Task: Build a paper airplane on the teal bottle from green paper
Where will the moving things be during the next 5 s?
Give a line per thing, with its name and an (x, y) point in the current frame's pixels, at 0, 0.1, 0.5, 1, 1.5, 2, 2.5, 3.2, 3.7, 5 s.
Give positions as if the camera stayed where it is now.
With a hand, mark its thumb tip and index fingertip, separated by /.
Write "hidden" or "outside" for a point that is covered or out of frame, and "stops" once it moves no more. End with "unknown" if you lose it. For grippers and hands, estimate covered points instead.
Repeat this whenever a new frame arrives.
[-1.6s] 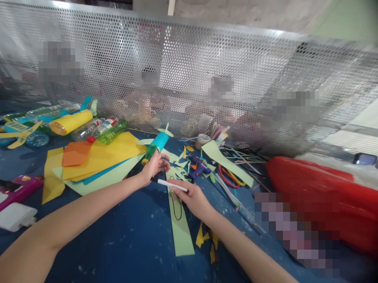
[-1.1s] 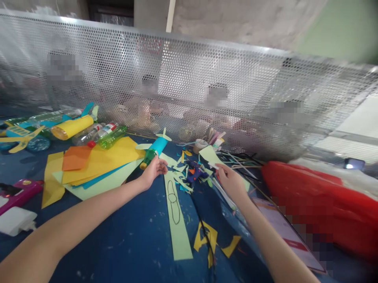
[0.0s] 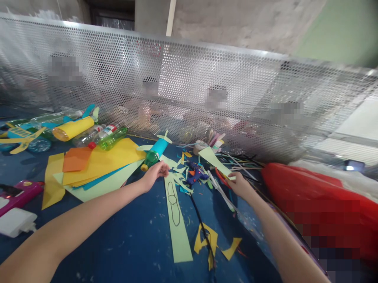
red and yellow scissors: (221, 175) (221, 174) (221, 165) (204, 174) (200, 173) (208, 175) (200, 177) (193, 183) (193, 182) (202, 189)
green paper strip with propeller drawing: (177, 218) (177, 218) (177, 218) (177, 218) (173, 214) (186, 186) (178, 165) (181, 160) (180, 163) (188, 170)
plain green paper strip: (217, 163) (218, 163) (227, 175) stops
left hand: (164, 161)/(169, 170) (164, 161)/(169, 170) (167, 164)/(169, 170) (168, 180)/(168, 175) (169, 176)/(174, 169) (174, 153)/(173, 154) (176, 153)/(177, 156) (177, 154)/(179, 158) (176, 154)/(179, 158) (182, 160)/(183, 162)
right hand: (227, 179)/(227, 177) (226, 179)/(226, 176) (222, 173)/(221, 170) (204, 169)/(190, 179) (188, 175)/(188, 180) (188, 177)/(194, 177) (195, 174)/(190, 186) (187, 179)/(191, 195) (187, 179)/(194, 194) (192, 177)/(192, 190)

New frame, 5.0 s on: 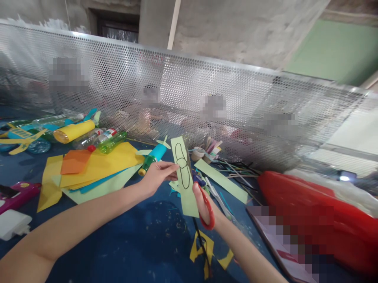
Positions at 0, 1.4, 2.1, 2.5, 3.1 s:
red and yellow scissors: (199, 195) hidden (199, 195) (194, 187) (191, 184)
green paper strip with propeller drawing: (184, 175) (182, 171) (183, 175) (180, 174) (177, 174)

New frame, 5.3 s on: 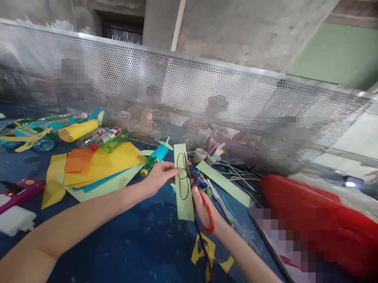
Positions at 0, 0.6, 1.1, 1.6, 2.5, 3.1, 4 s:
left hand: (183, 169)/(182, 173) (181, 163)/(179, 167) (180, 165)/(179, 168) (180, 165)/(179, 168) (179, 161)/(175, 165) (182, 166)/(176, 173) (181, 167)/(177, 172)
right hand: (190, 184)/(181, 196) (188, 186)/(186, 201) (188, 186)/(189, 203) (188, 185)/(187, 202) (187, 187)/(187, 206) (189, 187)/(186, 204) (189, 186)/(187, 203)

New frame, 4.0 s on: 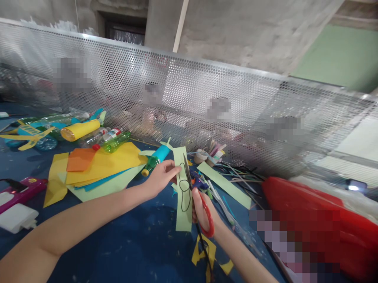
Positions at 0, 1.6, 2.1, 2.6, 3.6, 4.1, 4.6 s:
green paper strip with propeller drawing: (184, 189) (169, 183) (165, 177) (178, 167) (180, 158) (176, 156) (174, 149)
left hand: (183, 167)/(179, 172) (179, 162)/(178, 166) (177, 162)/(176, 162) (193, 184)/(186, 194) (179, 160)/(176, 164) (181, 164)/(178, 164) (175, 157)/(174, 153)

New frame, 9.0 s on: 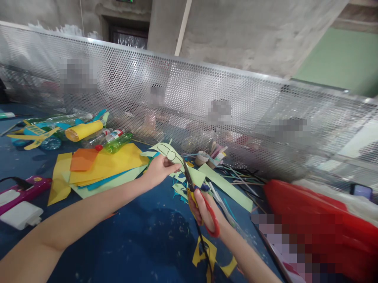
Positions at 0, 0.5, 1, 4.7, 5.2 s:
left hand: (184, 165)/(180, 167) (183, 165)/(175, 163) (182, 165)/(173, 160) (179, 167)/(178, 156) (180, 163)/(179, 157)

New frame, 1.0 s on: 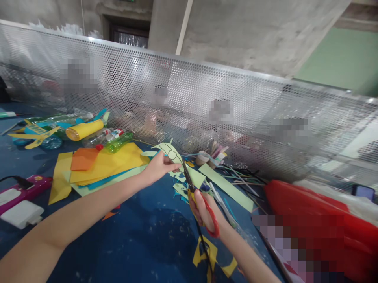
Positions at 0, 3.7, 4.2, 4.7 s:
green paper strip with propeller drawing: (173, 156) (177, 161) stops

